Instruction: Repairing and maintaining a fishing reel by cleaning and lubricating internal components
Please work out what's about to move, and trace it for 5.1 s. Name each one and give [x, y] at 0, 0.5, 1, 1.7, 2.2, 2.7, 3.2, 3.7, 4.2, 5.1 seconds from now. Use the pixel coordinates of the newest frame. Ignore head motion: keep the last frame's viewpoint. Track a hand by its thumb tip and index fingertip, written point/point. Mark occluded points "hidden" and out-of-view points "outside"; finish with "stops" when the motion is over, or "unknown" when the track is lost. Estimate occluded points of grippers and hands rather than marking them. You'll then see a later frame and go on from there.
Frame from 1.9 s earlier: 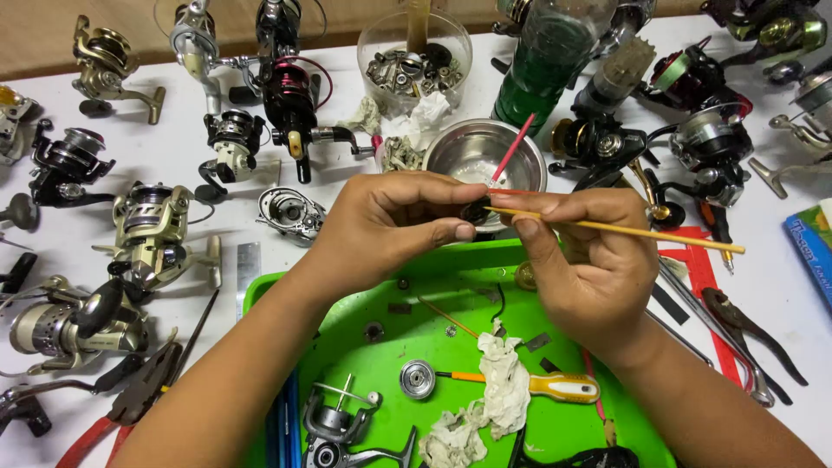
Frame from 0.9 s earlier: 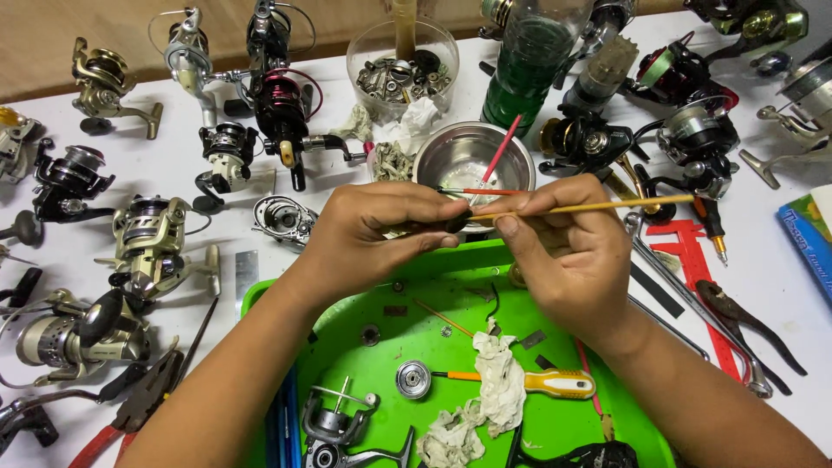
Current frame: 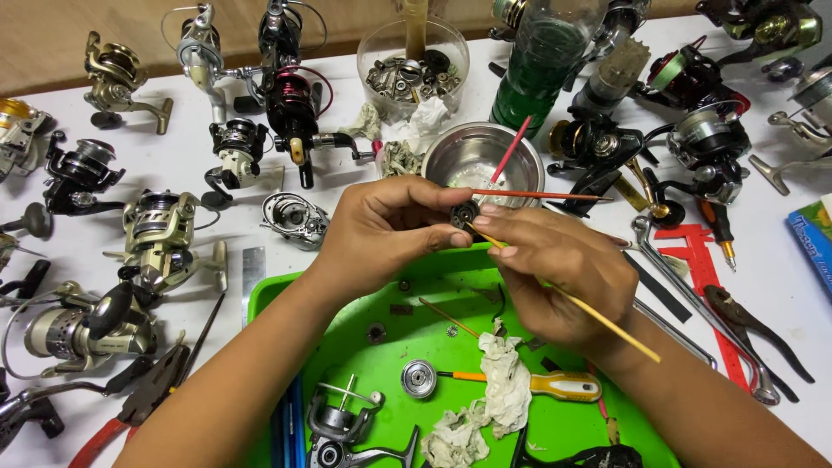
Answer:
long wooden skewer: [564, 294] [543, 325] [544, 316] [577, 303] [548, 325] [565, 318] [571, 312] [599, 299] [600, 287] [588, 283]
left hand: [458, 239]/[463, 201] [468, 235]/[465, 199] [470, 237]/[467, 198] [466, 242]/[470, 204] [472, 245]/[470, 203] [469, 245]/[469, 204] [471, 245]/[470, 203] [467, 240]/[478, 198] [459, 230]/[488, 192] [459, 228]/[486, 190]
right hand: [497, 257]/[508, 258] [497, 275]/[504, 271] [497, 271]/[505, 269] [503, 265]/[516, 265] [499, 279]/[508, 275] [509, 271]/[524, 274] [506, 267]/[520, 266] [515, 261]/[534, 257] [515, 254]/[530, 249] [509, 250]/[517, 240]

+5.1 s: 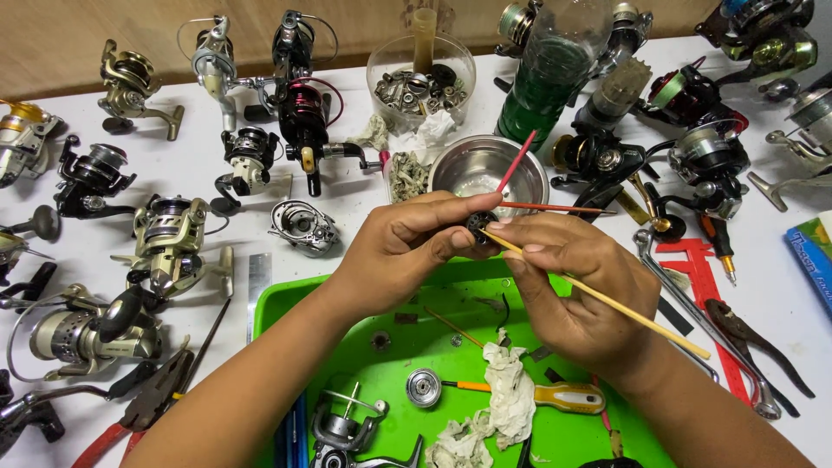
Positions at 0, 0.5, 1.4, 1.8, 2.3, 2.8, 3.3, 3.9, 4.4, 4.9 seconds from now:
long wooden skewer: [595, 294] [595, 303] [605, 277] [599, 278] [597, 286] [600, 290] [595, 277] [607, 271] [604, 267] [598, 226]
left hand: [468, 238]/[494, 201] [470, 241]/[495, 204] [470, 243]/[498, 204] [471, 243]/[498, 206] [474, 247]/[501, 209] [476, 246]/[500, 216] [469, 242]/[494, 214] [465, 243]/[487, 210] [472, 251]/[487, 214] [474, 247]/[494, 219]
right hand: [517, 260]/[527, 251] [513, 264]/[537, 267] [518, 248]/[541, 249] [516, 248]/[535, 252] [515, 250]/[536, 257] [514, 254]/[537, 253] [511, 251]/[531, 248] [511, 250]/[539, 248] [512, 244]/[536, 246] [514, 234]/[528, 226]

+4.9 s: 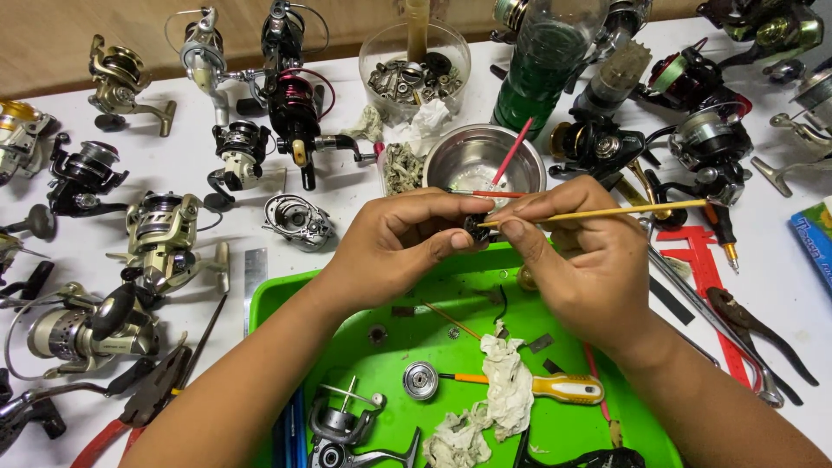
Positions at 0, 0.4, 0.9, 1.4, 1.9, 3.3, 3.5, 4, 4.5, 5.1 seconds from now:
long wooden skewer: [593, 214] [590, 216] [560, 303] [574, 283] [582, 243] [543, 238] [545, 222] [548, 216] [552, 243] [561, 278]
round dark reel clutch bearing: [477, 229] [477, 231] [473, 229] [459, 229] [469, 215] [462, 229] [466, 232] stops
left hand: [467, 239]/[488, 209] [469, 240]/[486, 214] [469, 244]/[478, 211] [481, 264]/[476, 225] [452, 207]/[463, 193] [465, 238]/[489, 208] [466, 242]/[493, 212] [467, 244]/[495, 215] [468, 244]/[485, 204] [469, 253]/[476, 214]
right hand: [508, 224]/[522, 216] [511, 224]/[525, 222] [497, 267]/[503, 256] [495, 257]/[511, 251] [507, 228]/[521, 226] [479, 233]/[486, 231] [487, 233]/[486, 227] [492, 228]/[493, 226] [489, 234]/[500, 230] [489, 256]/[504, 252]

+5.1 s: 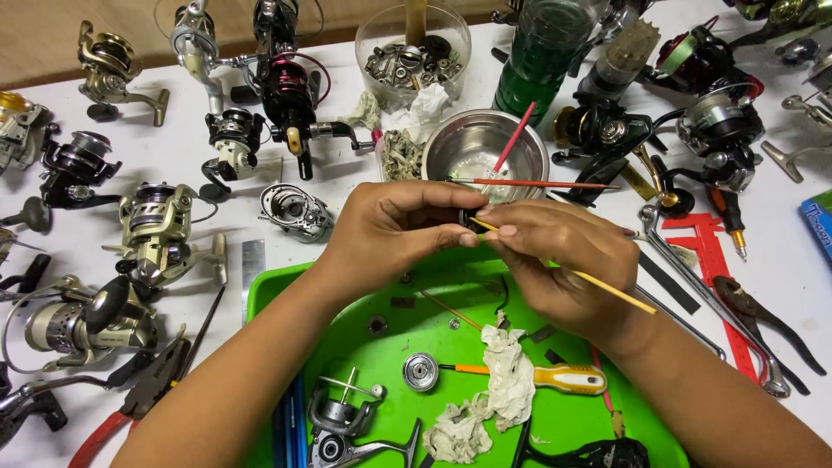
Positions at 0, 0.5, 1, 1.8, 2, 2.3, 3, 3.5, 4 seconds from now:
long wooden skewer: [564, 266] [581, 246] [587, 213] [593, 216] [594, 205] [577, 186] [568, 230] [589, 229] [596, 236]
round dark reel clutch bearing: [471, 220] [470, 217] [473, 223] [473, 223] [472, 218] [469, 217] [485, 256] stops
left hand: [469, 242]/[477, 201] [467, 239]/[481, 196] [472, 243]/[487, 203] [472, 244]/[486, 201] [472, 238]/[487, 198] [473, 244]/[484, 199] [487, 277]/[504, 242] stops
right hand: [489, 245]/[505, 240] [498, 229]/[522, 232] [510, 220]/[527, 217] [513, 219]/[537, 217] [515, 212]/[539, 211] [512, 201]/[530, 193] [533, 240]/[546, 235] [542, 236]/[563, 228] [536, 241]/[556, 237]

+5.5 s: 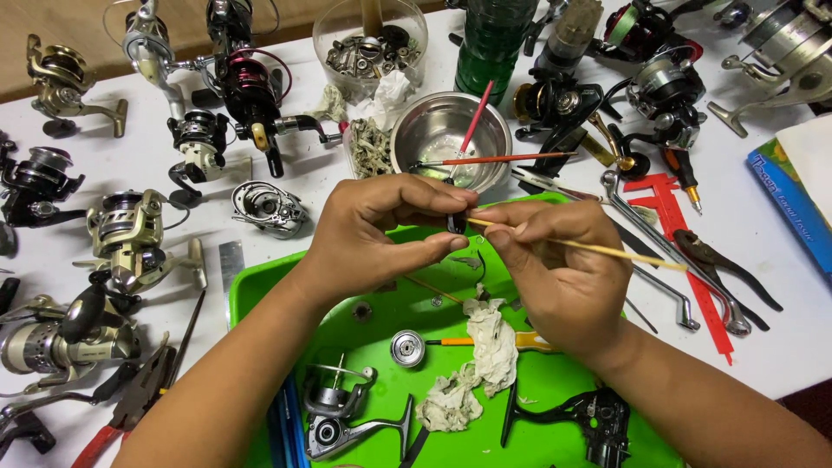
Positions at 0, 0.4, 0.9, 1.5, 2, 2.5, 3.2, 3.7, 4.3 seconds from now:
long wooden skewer: [576, 244] [584, 240] [610, 206] [617, 189] [564, 265] [514, 277] [428, 248] [427, 253] hidden
round dark reel clutch bearing: [456, 222] [455, 221] [427, 256] [441, 240] [436, 242] [408, 239] [414, 249] [419, 254] [419, 254]
left hand: [459, 247]/[459, 211] [462, 243]/[464, 209] [426, 272]/[441, 260] [439, 256]/[457, 237] [435, 265]/[453, 230] [406, 267]/[420, 208] [416, 272]/[424, 209] [423, 276]/[431, 215] [424, 280]/[433, 212]
right hand: [494, 238]/[528, 235] [505, 229]/[536, 229] [537, 200]/[577, 197] [535, 198]/[539, 187] [537, 268]/[489, 188] [498, 230]/[490, 205] [449, 252]/[435, 248] [450, 258]/[431, 251] [443, 262]/[430, 258]

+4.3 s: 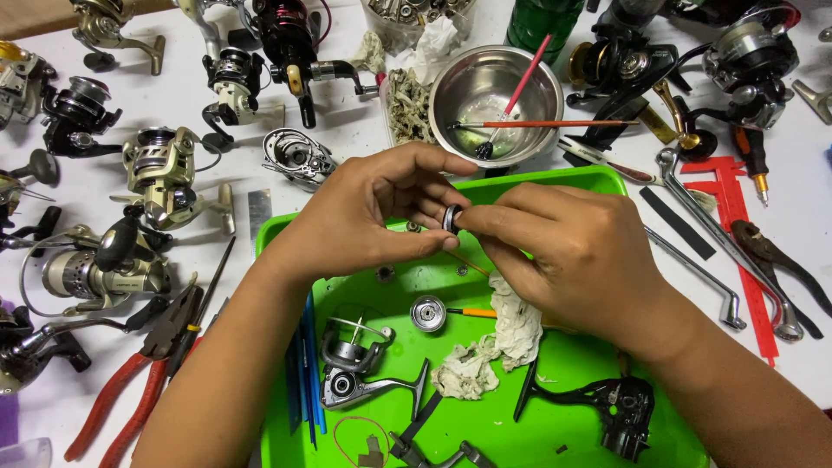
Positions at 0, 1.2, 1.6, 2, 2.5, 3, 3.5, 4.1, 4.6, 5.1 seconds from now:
round dark reel clutch bearing: [452, 218] [451, 220] [452, 221] [453, 219] [449, 211] [448, 217] [444, 215] [447, 251] [437, 269] [421, 256]
left hand: [455, 246]/[473, 174] [451, 246]/[469, 191] [449, 240]/[457, 212] [448, 241]/[456, 211] [437, 235]/[447, 201] [434, 243]/[457, 202] [435, 239]/[456, 200] [435, 271]/[455, 246] [426, 282]/[454, 261] [452, 227]/[461, 209]
right hand: [477, 229]/[464, 223] [484, 230]/[463, 223] [482, 227]/[465, 220] [485, 229]/[469, 220] [495, 218]/[480, 208] [502, 218]/[491, 205] [504, 216]/[490, 205] [497, 224]/[482, 218] stops

